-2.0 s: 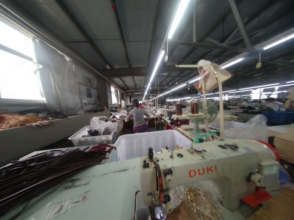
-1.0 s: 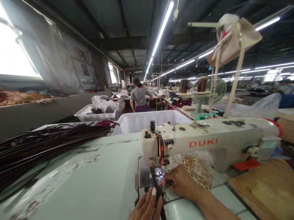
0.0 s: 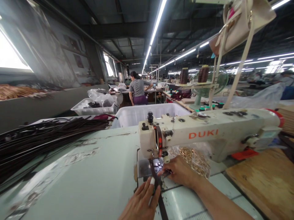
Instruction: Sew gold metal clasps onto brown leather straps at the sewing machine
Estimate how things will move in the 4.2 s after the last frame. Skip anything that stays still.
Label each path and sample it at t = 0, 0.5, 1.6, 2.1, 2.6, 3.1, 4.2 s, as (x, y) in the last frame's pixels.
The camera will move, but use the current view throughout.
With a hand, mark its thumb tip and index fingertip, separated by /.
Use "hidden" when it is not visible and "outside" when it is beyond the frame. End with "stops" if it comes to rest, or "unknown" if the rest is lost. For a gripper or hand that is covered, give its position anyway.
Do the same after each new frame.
brown leather strap with gold clasp: (158, 186) (158, 192) (145, 152) (143, 151) (141, 149) (143, 143) (133, 147)
small dark thread snips: (168, 172) (167, 171) (168, 168) (170, 167) (170, 167) (163, 169) (163, 169)
left hand: (149, 201)/(160, 188) outside/(160, 186) (153, 172)/(150, 178) (147, 170)/(150, 172) (150, 170)/(147, 164) (148, 167)/(152, 163) (146, 170)/(150, 161)
right hand: (163, 172)/(161, 174) (163, 170)/(163, 173) (161, 171)/(164, 171) (161, 170)/(166, 170) (160, 171)/(166, 169) (158, 170)/(157, 165) (157, 174)/(155, 163)

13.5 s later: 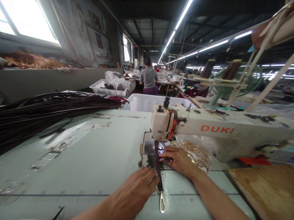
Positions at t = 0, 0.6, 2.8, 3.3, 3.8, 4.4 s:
brown leather strap with gold clasp: (158, 168) (157, 153) hidden hidden hidden hidden
small dark thread snips: (167, 159) (167, 159) (161, 147) (160, 149) (164, 152) (161, 155)
left hand: (155, 186)/(160, 185) (156, 159)/(156, 161) unknown
right hand: (161, 160)/(159, 158) (162, 158)/(158, 158) (155, 151)/(158, 148) (156, 152)/(158, 148) (165, 155)/(167, 151) (164, 157)/(166, 157)

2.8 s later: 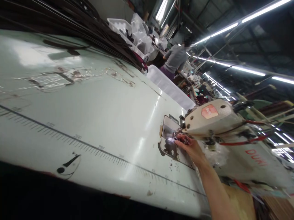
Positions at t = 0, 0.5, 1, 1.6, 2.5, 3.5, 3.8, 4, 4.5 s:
small dark thread snips: (183, 140) (181, 142) (184, 146) (177, 147) (179, 146) stops
right hand: (176, 141)/(176, 139) (176, 143)/(176, 139) (189, 150)/(184, 146) (180, 150)/(182, 151) (183, 149)/(183, 148) stops

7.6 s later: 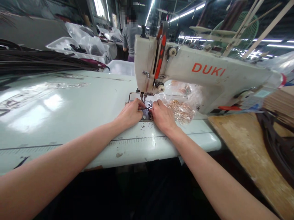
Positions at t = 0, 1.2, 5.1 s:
right hand: (153, 109)/(153, 108) (151, 111)/(154, 112) (178, 102)/(174, 100)

